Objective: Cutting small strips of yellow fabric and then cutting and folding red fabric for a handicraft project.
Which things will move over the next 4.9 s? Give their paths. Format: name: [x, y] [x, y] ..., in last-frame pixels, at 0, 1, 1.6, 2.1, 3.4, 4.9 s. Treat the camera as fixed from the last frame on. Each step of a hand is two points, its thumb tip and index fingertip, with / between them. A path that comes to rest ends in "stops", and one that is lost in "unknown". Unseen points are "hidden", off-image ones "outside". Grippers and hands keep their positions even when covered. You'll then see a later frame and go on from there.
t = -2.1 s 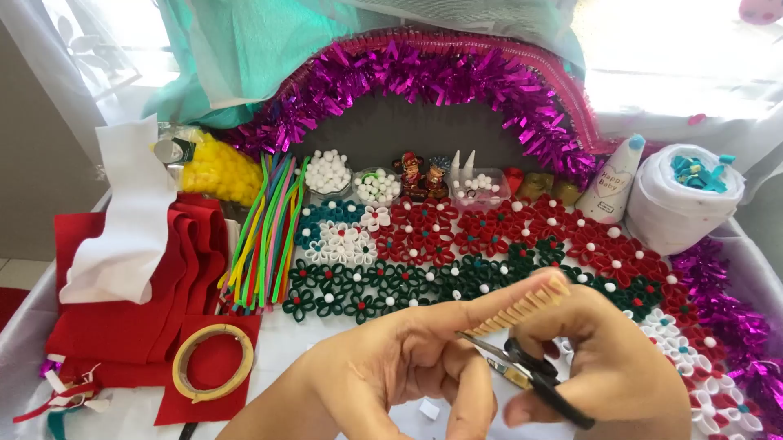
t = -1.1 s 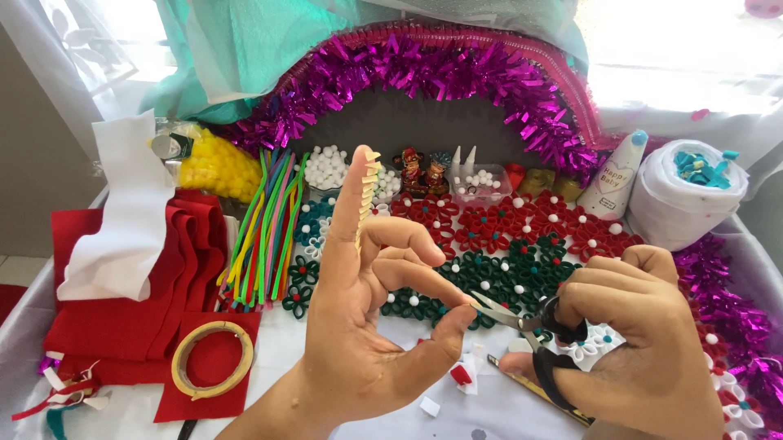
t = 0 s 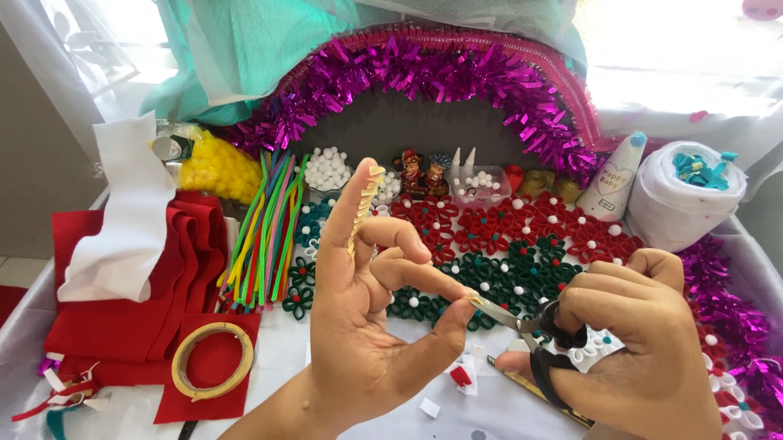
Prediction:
black-handled scissors: [531, 332] [531, 351] [517, 353] [529, 372] [541, 371] [645, 399]
small yellow strip: [473, 298] hidden hidden hidden [475, 347] hidden
left hand: [466, 308]/[370, 173] [445, 439]/[483, 206] outside/[526, 256] outside/[551, 278] [474, 357]/[489, 305] [499, 340]/[507, 258]
right hand: [490, 363]/[589, 357] [484, 378]/[588, 364] [488, 380]/[578, 359] [523, 426]/[557, 371] [507, 420]/[593, 379] [528, 326]/[626, 351]

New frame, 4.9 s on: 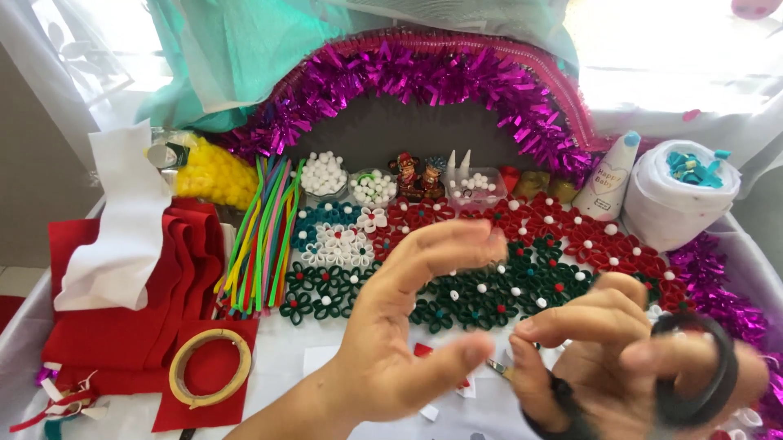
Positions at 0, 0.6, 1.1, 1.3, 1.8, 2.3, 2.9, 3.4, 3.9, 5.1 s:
black-handled scissors: [636, 397] [631, 365] [636, 370] [662, 388] [537, 323] [530, 327] [528, 322] [509, 353] [501, 351] [525, 370]
small yellow strip: hidden [531, 270] [537, 273] [506, 244] [452, 275] [460, 285] [464, 279] [449, 326] [442, 321] hidden
left hand: [488, 341]/[497, 260] [484, 235]/[534, 232] [487, 260]/[537, 237] [437, 426]/[480, 221] [444, 290]/[322, 176] [453, 293]/[320, 182] [453, 290]/[331, 180] [280, 362]/[457, 208] [294, 349]/[496, 238] [312, 364]/[533, 263]
right hand: [521, 327]/[615, 350] [497, 349]/[573, 308] [498, 350]/[575, 312] [521, 354]/[609, 315] [495, 360]/[570, 343] [489, 366]/[582, 358] [495, 351]/[586, 355] [469, 391]/[552, 370] [462, 386]/[548, 367] [541, 418]/[530, 367]

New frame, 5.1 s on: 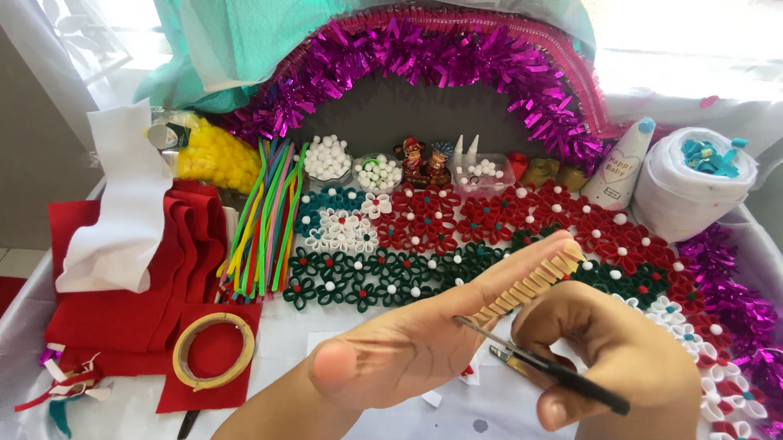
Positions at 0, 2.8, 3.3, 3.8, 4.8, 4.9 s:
black-handled scissors: [536, 362] hidden hidden hidden outside outside

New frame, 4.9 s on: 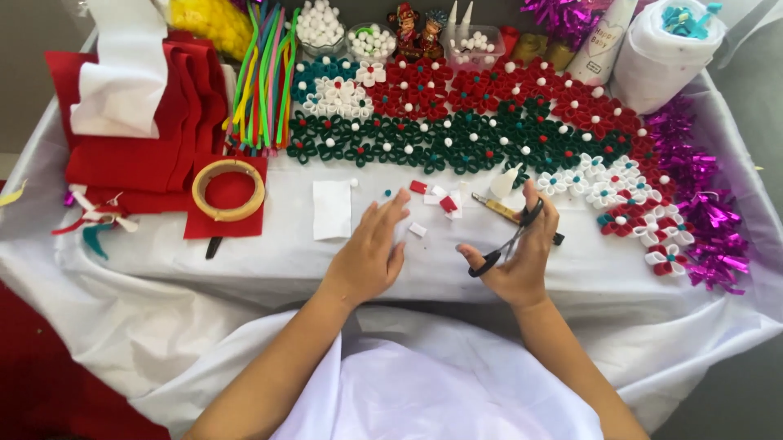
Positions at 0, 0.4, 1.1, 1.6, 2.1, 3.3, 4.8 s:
black-handled scissors: [509, 244] [504, 225] [472, 246] [478, 215] stops
roll of yellowish tape: [228, 191] [228, 191] [228, 191] [228, 191] [228, 191] [228, 191] [216, 176]
small red fabric scrap: [448, 204] [448, 204] [448, 204] [467, 190] [486, 174] [427, 216] [427, 216]
left hand: [399, 241]/[404, 194] [403, 236]/[397, 186] [407, 223]/[412, 191] [404, 220]/[401, 176] [413, 223]/[402, 178] [335, 197]/[283, 133] [223, 202]/[176, 126]
right hand: [457, 245]/[532, 181] [459, 230]/[523, 181] [480, 252]/[483, 232] [470, 194]/[466, 188] [482, 180]/[483, 166] [551, 224]/[550, 213] [422, 247]/[427, 241]

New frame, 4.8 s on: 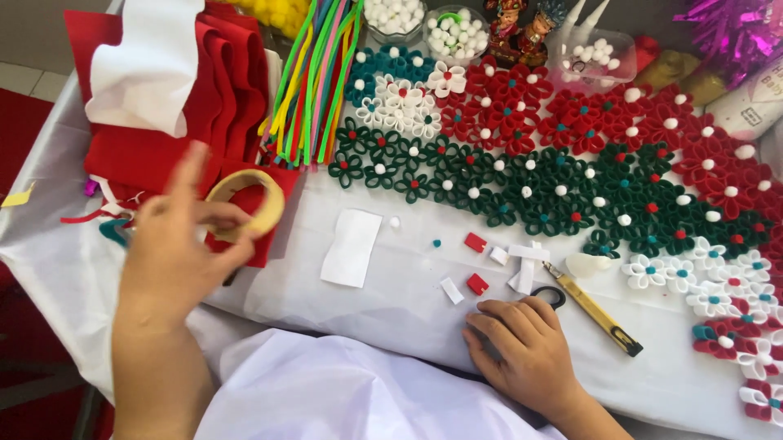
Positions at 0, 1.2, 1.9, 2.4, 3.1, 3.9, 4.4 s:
roll of yellowish tape: [243, 204] [158, 186] stops
red fabric square: [248, 218] [259, 209] [538, 369] [592, 410] [489, 383] [497, 380] [500, 395]
left hand: [248, 236]/[202, 146] [258, 239]/[209, 193] [336, 405]/[364, 382] [306, 370]/[329, 268] [451, 339]/[459, 249] [500, 355]/[480, 263] [495, 359]/[465, 273]
right hand: [466, 329]/[473, 324] [545, 382]/[556, 363] [550, 391]/[565, 359] [619, 433]/[610, 391] [573, 383]/[527, 391] [523, 363]/[561, 326] [526, 368]/[568, 344]

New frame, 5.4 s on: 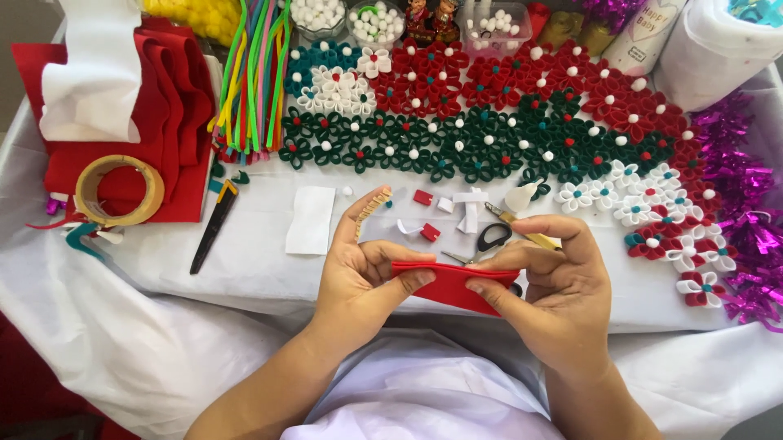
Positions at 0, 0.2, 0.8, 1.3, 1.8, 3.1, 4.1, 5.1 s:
red fabric square: [455, 286] [458, 285] [458, 281] [456, 299] [448, 278] [396, 274] [383, 271] [391, 278]
left hand: [431, 277]/[389, 193] [434, 277]/[397, 200] [434, 274]/[403, 214] [435, 297]/[416, 206] [421, 275]/[390, 226] [380, 296]/[356, 247] [384, 283]/[389, 238] [409, 296]/[380, 221]
right hand: [475, 284]/[519, 232] [477, 282]/[522, 231] [479, 271]/[519, 235] [458, 286]/[479, 246] [476, 272]/[515, 234] [419, 284]/[407, 243] [405, 287]/[399, 261] [448, 327]/[445, 297]

